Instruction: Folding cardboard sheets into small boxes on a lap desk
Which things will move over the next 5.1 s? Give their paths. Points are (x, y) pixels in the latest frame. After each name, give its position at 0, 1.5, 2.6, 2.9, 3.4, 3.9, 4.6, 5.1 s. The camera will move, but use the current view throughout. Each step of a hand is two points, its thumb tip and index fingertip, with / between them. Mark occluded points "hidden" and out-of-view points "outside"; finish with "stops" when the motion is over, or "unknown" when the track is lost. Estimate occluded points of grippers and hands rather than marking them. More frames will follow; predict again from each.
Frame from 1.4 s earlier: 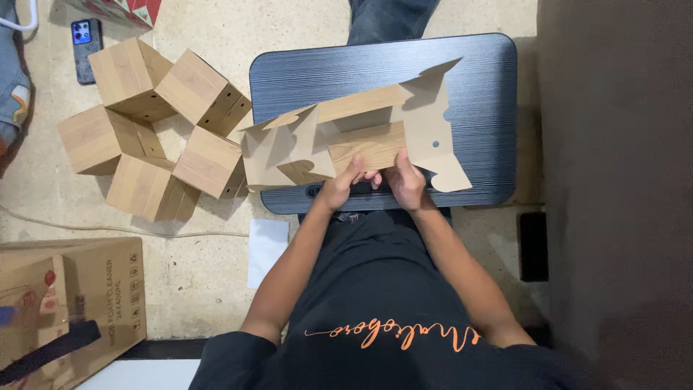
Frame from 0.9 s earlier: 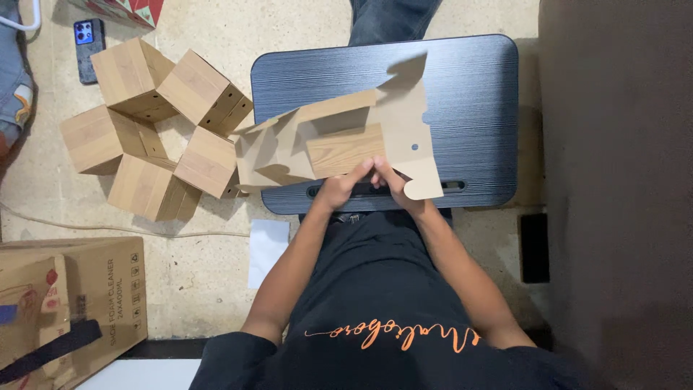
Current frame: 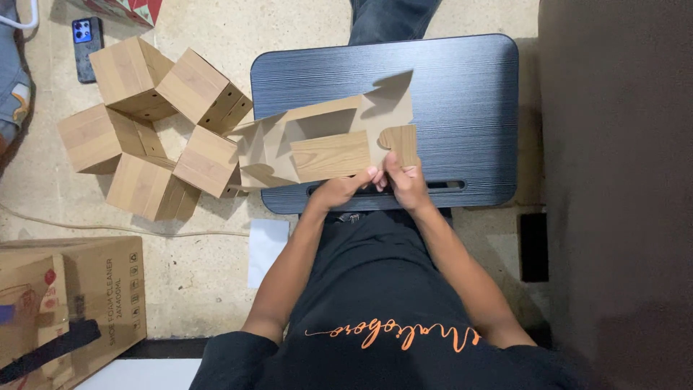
wood-grain folding cardboard box: (328, 141) (334, 114) (332, 106) (329, 105) (357, 97) (357, 94) (341, 95) (342, 94)
left hand: (381, 169)/(372, 186) (347, 133)/(315, 108) (371, 139)/(365, 139) (371, 139)/(365, 138) (382, 151)/(381, 122) (343, 132)/(300, 107) (359, 136)/(361, 120) (368, 137)/(376, 121)
right hand: (392, 156)/(378, 175) (419, 131)/(439, 118) (410, 134)/(414, 122) (402, 136)/(401, 124) (429, 127)/(427, 124) (429, 127)/(427, 121) (401, 143)/(399, 141) (401, 143)/(399, 141)

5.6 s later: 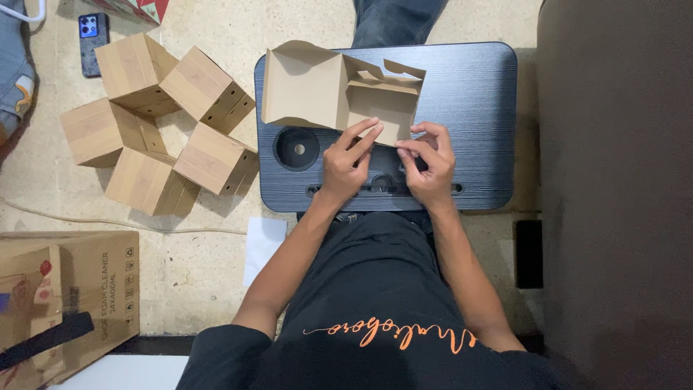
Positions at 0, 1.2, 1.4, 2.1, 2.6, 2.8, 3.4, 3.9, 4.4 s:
wood-grain folding cardboard box: (344, 94) (382, 87) (381, 88) (395, 97) (399, 96) (399, 95) (399, 97) (400, 98) (407, 107)
left hand: (371, 140)/(384, 126) (337, 105)/(344, 99) (369, 138)/(370, 119) (373, 149)/(369, 151) (375, 152)/(368, 152) (377, 156)/(372, 153) (381, 164)/(373, 155) (387, 159)/(375, 153) (389, 162)/(383, 153)
right hand: (401, 146)/(399, 143) (389, 161)/(384, 155) (382, 168)/(377, 159) (400, 142)/(407, 135) (406, 136)/(417, 131) (404, 138)/(413, 131) (399, 142)/(404, 134) (391, 146)/(393, 138) (391, 150)/(398, 149)

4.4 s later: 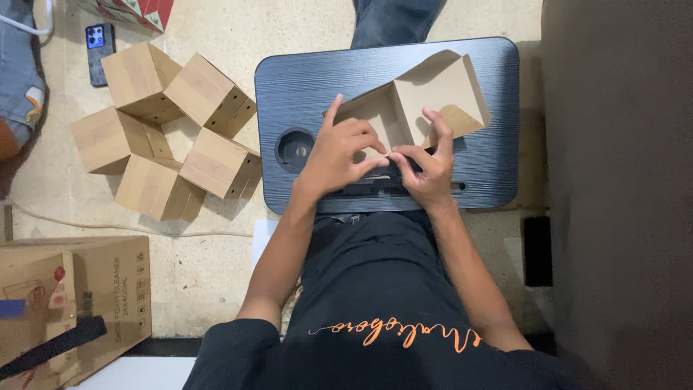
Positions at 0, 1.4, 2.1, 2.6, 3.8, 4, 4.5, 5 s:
wood-grain folding cardboard box: (405, 106) (415, 111) (424, 92) (412, 72) (406, 92) stops
left hand: (389, 162)/(382, 153) (386, 163)/(383, 133) (407, 184)/(399, 141) (422, 213)/(425, 158) (365, 84)/(381, 55) (367, 83)/(381, 56) (368, 86)/(382, 59) (372, 94)/(383, 67)
right hand: (390, 150)/(397, 149) (394, 152)/(399, 152) (416, 135)/(459, 117) (437, 102)/(495, 72) (443, 81)/(449, 58) (447, 82)/(452, 59) (452, 80)/(455, 56) (445, 93)/(454, 67)

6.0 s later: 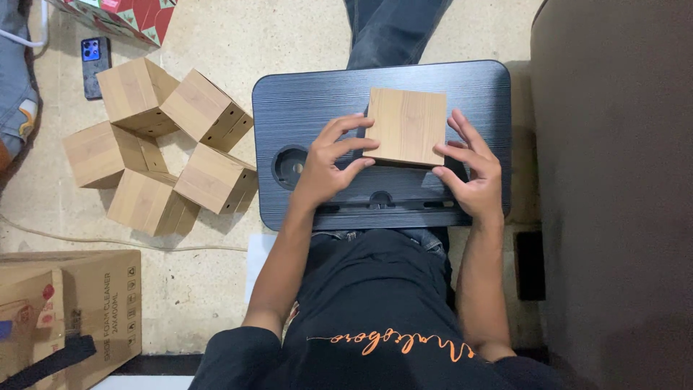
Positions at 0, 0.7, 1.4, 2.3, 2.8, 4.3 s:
wood-grain folding cardboard box: (405, 127) (404, 129) (404, 130) (402, 128) (401, 127) (212, 167)
left hand: (376, 160)/(378, 145) (370, 167)/(373, 157) (371, 166)/(372, 158) (367, 165)/(370, 167) (366, 166)/(353, 133) (250, 211)/(172, 165)
right hand: (431, 168)/(438, 148) (428, 174)/(435, 150) (426, 171)/(432, 154) (429, 165)/(432, 166) (425, 167)/(452, 137) (385, 205)/(380, 166)

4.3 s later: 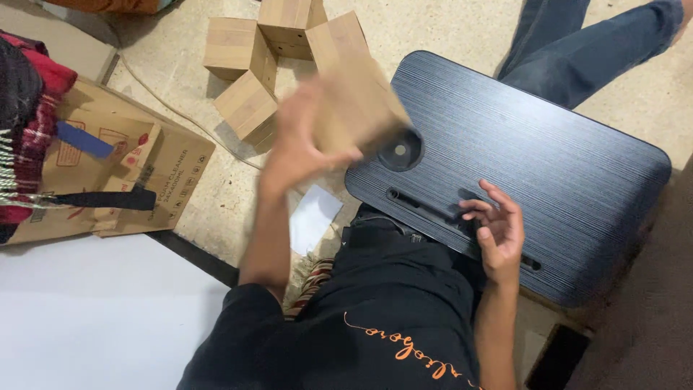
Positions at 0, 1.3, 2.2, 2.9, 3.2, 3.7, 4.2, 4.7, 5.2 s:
wood-grain folding cardboard box: (355, 110) (212, 29) stops
left hand: (359, 166)/(319, 90) (239, 37)/(188, 15) (239, 36)/(198, 20) (240, 39)/(197, 20) (241, 40)/(200, 21) (240, 36)/(197, 22) (238, 32)/(198, 20) (238, 35)/(198, 20) (237, 38)/(197, 21)
right hand: (478, 229)/(491, 191) (487, 217)/(492, 189) stops

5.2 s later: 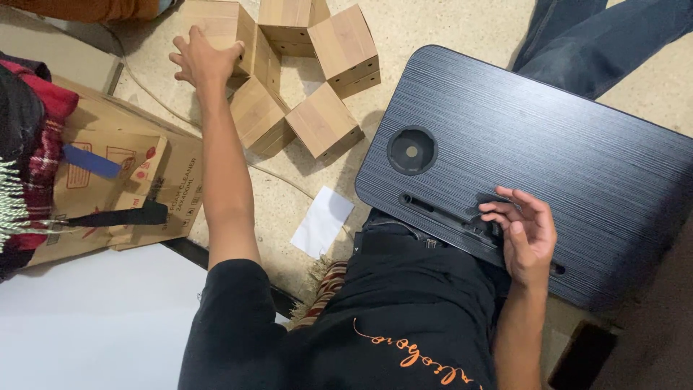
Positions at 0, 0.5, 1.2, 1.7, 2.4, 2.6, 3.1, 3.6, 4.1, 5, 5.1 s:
left hand: (241, 46)/(199, 32) (242, 48)/(201, 35) (246, 39)/(194, 23) outside (317, 16)/outside (316, 17)/outside unknown
right hand: (515, 224)/(516, 196) (514, 225)/(516, 196) (516, 224)/(516, 196) (520, 228)/(519, 200) (524, 227)/(520, 199) (525, 226)/(521, 198) (528, 225)/(524, 197) (529, 229)/(524, 201) (524, 230)/(520, 200) stops

